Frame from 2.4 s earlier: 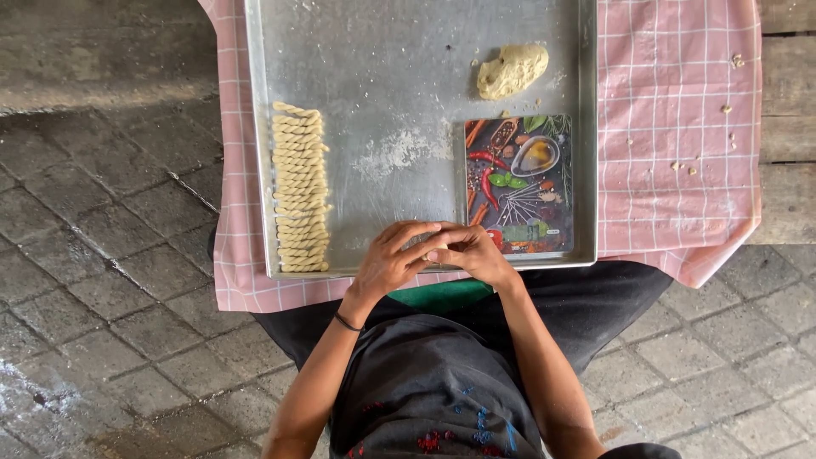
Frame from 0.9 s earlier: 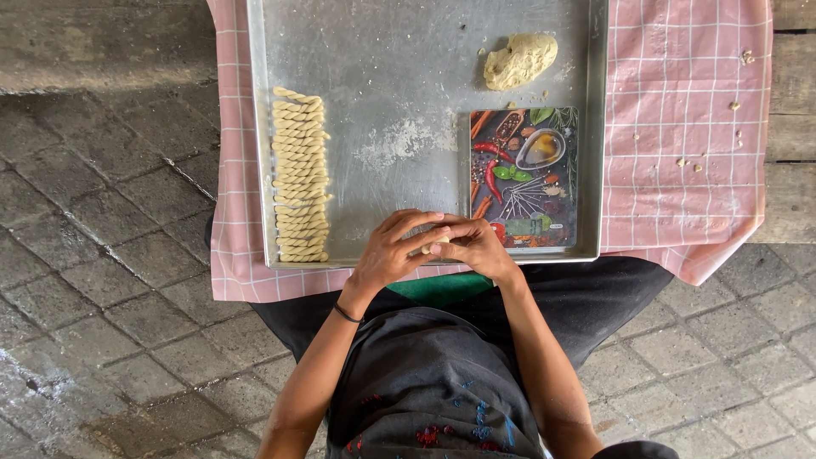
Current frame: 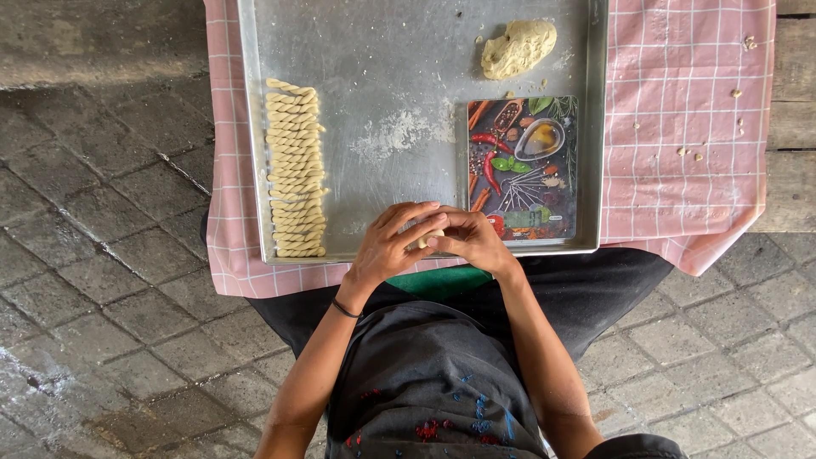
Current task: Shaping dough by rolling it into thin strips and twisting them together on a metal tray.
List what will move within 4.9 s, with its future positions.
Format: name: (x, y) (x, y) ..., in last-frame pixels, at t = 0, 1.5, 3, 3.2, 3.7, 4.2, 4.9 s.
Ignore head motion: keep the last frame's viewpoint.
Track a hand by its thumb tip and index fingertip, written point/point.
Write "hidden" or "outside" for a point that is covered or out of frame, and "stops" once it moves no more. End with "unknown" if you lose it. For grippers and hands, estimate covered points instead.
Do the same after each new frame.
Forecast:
small piece of pale dough: (428, 238) (430, 211) (423, 229) (428, 228) (434, 228) (436, 233) (439, 236)
left hand: (442, 240)/(443, 219) (410, 210)/(425, 196) (433, 230)/(439, 215) (434, 230)/(441, 216) (436, 234)/(444, 216) (436, 237)/(446, 223) (442, 243)/(450, 223)
right hand: (427, 242)/(427, 242) (439, 211)/(433, 212) (423, 224)/(426, 237) (424, 230)/(429, 239) (422, 239)/(428, 244) (415, 239)/(424, 248) (420, 247)/(428, 253)

